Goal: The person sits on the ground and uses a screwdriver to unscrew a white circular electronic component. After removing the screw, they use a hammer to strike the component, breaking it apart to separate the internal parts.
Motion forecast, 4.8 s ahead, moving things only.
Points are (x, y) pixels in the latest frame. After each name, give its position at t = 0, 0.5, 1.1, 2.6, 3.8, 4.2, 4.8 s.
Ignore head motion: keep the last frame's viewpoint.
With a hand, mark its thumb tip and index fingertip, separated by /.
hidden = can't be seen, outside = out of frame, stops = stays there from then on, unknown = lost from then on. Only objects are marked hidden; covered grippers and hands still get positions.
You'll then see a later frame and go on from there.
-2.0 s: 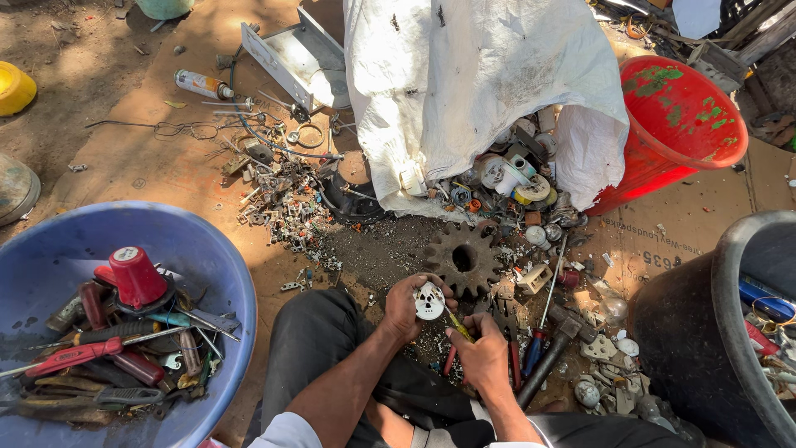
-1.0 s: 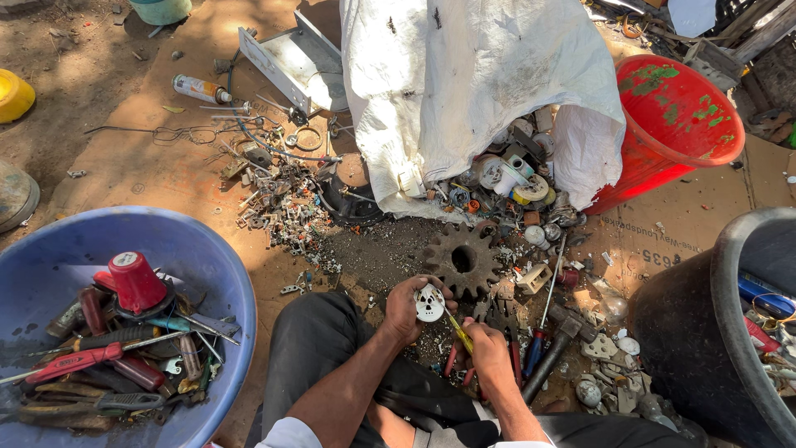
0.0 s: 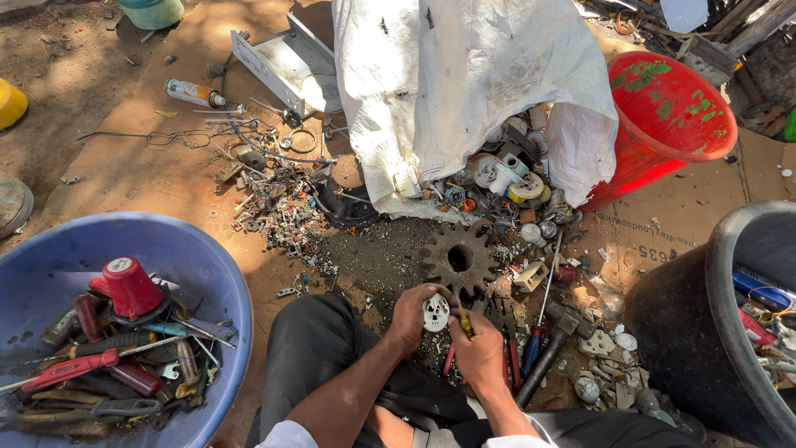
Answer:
left hand: (429, 287)/(448, 295) (438, 296)/(452, 305) (416, 281)/(437, 293) (433, 283)/(454, 298) (436, 288)/(457, 310) (435, 288)/(452, 310) (428, 281)/(453, 302)
right hand: (452, 321)/(456, 322) (449, 321)/(452, 321) (447, 316)/(450, 313) (456, 328)/(450, 326) (455, 332)/(453, 325) stops

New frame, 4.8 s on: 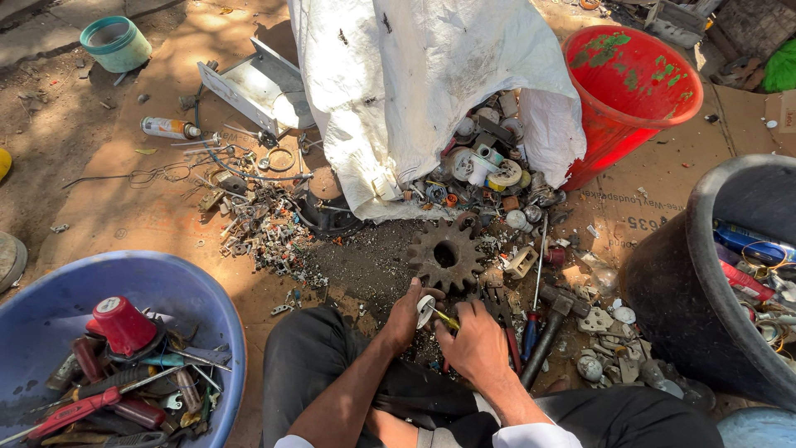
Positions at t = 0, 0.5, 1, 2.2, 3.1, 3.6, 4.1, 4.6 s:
right hand: (444, 328)/(457, 314) (450, 327)/(463, 310) (449, 325)/(458, 319) (451, 326)/(461, 316) (448, 324)/(457, 317) (452, 324)/(457, 319) (442, 313)/(444, 307) (436, 320)/(435, 305)

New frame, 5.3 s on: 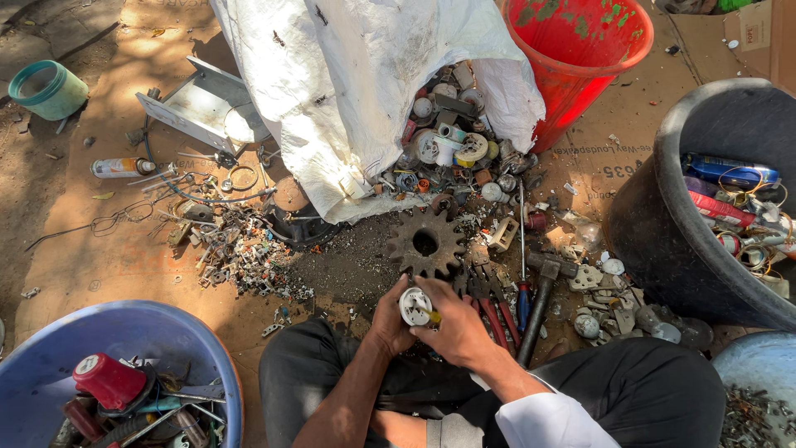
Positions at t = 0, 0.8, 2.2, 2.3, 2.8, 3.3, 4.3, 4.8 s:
left hand: (403, 271)/(429, 281) (401, 277)/(421, 283) (405, 277)/(430, 303) (400, 274)/(426, 299) (388, 273)/(419, 295) (399, 279)/(424, 304) stops
right hand: (415, 327)/(422, 279) (430, 323)/(426, 310) (436, 326)/(435, 315) (437, 329)/(435, 319) (430, 328)/(431, 324) (441, 332)/(432, 321) (434, 323)/(444, 315) (441, 321)/(447, 309)

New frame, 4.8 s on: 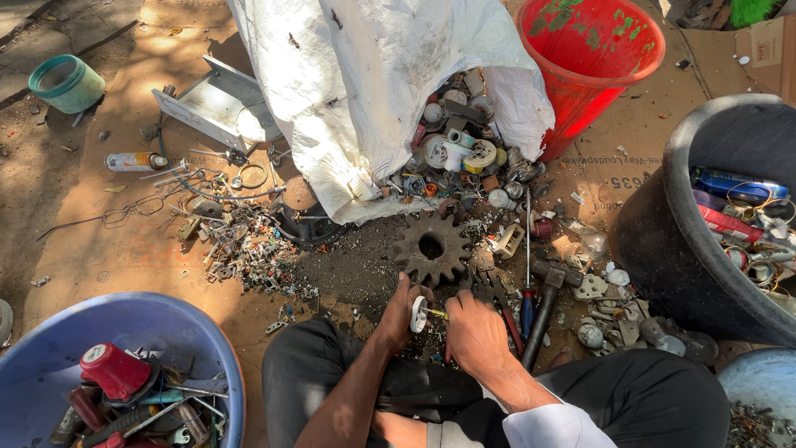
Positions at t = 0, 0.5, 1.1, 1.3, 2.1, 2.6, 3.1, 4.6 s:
white circular electrical component: (418, 314) (418, 314) (418, 312) (417, 312) (417, 313) (419, 313) (424, 323) (432, 292)
small yellow screwdriver: (438, 314) (437, 314) (436, 312) (436, 315) (435, 312) (444, 314) (433, 325) (468, 295)
left hand: (401, 274)/(431, 300) (402, 273)/(431, 302) (400, 274)/(429, 298) (399, 274)/(429, 299) (397, 273)/(429, 296) (391, 271)/(431, 295) (405, 279)/(447, 300) (398, 279)/(428, 285)
right hand: (447, 323)/(453, 312) (455, 323)/(455, 312) (447, 327)/(449, 303) (449, 319)/(452, 311) (445, 325)/(450, 314) (443, 320)/(449, 309) (428, 325)/(428, 312) (449, 297)/(443, 305)

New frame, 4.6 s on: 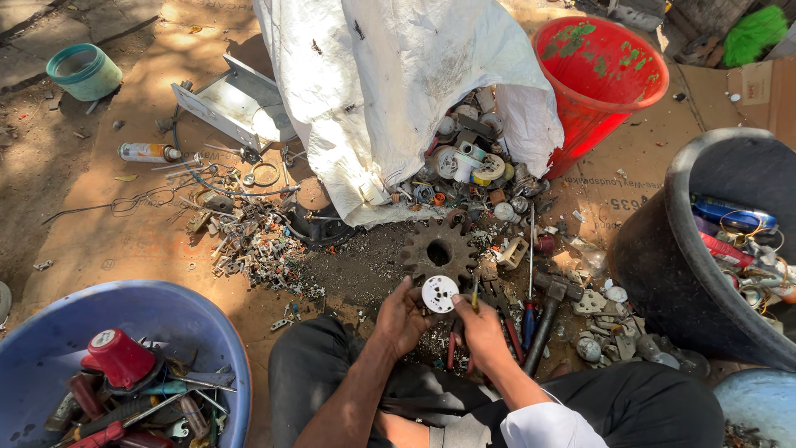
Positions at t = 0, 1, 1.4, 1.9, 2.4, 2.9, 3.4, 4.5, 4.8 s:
white circular electrical component: (439, 294) (313, 249) (439, 328) hidden hidden hidden hidden hidden hidden
small yellow screwdriver: (474, 299) (487, 332) (473, 319) (497, 348) (523, 381) (521, 297) (520, 237) (480, 256) (450, 301)
brown round electrical fitting: hidden hidden hidden hidden hidden hidden hidden (449, 257) (404, 256)
left hand: (406, 280)/(435, 287) (300, 259)/(307, 263) (418, 313)/(420, 326) (409, 301)/(421, 288) (494, 360)/(503, 339) (412, 273)/(409, 265) (408, 274)/(393, 256) (435, 275)/(432, 258) (406, 263)/(407, 253)
right hand: (455, 299)/(449, 307) (471, 337)/(467, 337) (455, 327)/(446, 317) (599, 386)/(594, 371) (506, 359)/(496, 360) (744, 432)/(744, 434) (512, 244)/(536, 238) (455, 266)/(459, 254) (446, 319)/(453, 302)

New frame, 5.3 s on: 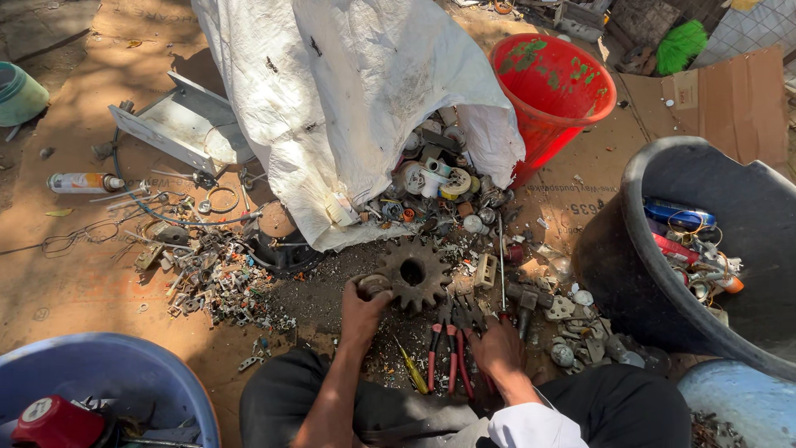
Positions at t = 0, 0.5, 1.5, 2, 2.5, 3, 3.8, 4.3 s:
dark metal hammer: (524, 319) (524, 325) (430, 301) (437, 306) (433, 301) (439, 309) (438, 300) (445, 323)
brown round electrical fitting: (373, 286) (388, 289) (395, 286) (397, 286) (391, 282) (394, 284) (395, 287) (398, 291)
left hand: (389, 293)/(370, 277) (394, 303)/(372, 275) (396, 300)/(384, 281) (398, 303)/(389, 280) (392, 297)/(388, 280) (392, 301)/(385, 282) (390, 302)/(381, 282) (402, 303)/(396, 284)
right hand: (470, 331)/(486, 314) (509, 332)/(531, 321) (435, 334)/(438, 298) (441, 337)/(448, 303) (436, 336)/(440, 301) (439, 334)/(444, 297) (442, 336)/(449, 303) (438, 336)/(450, 310)

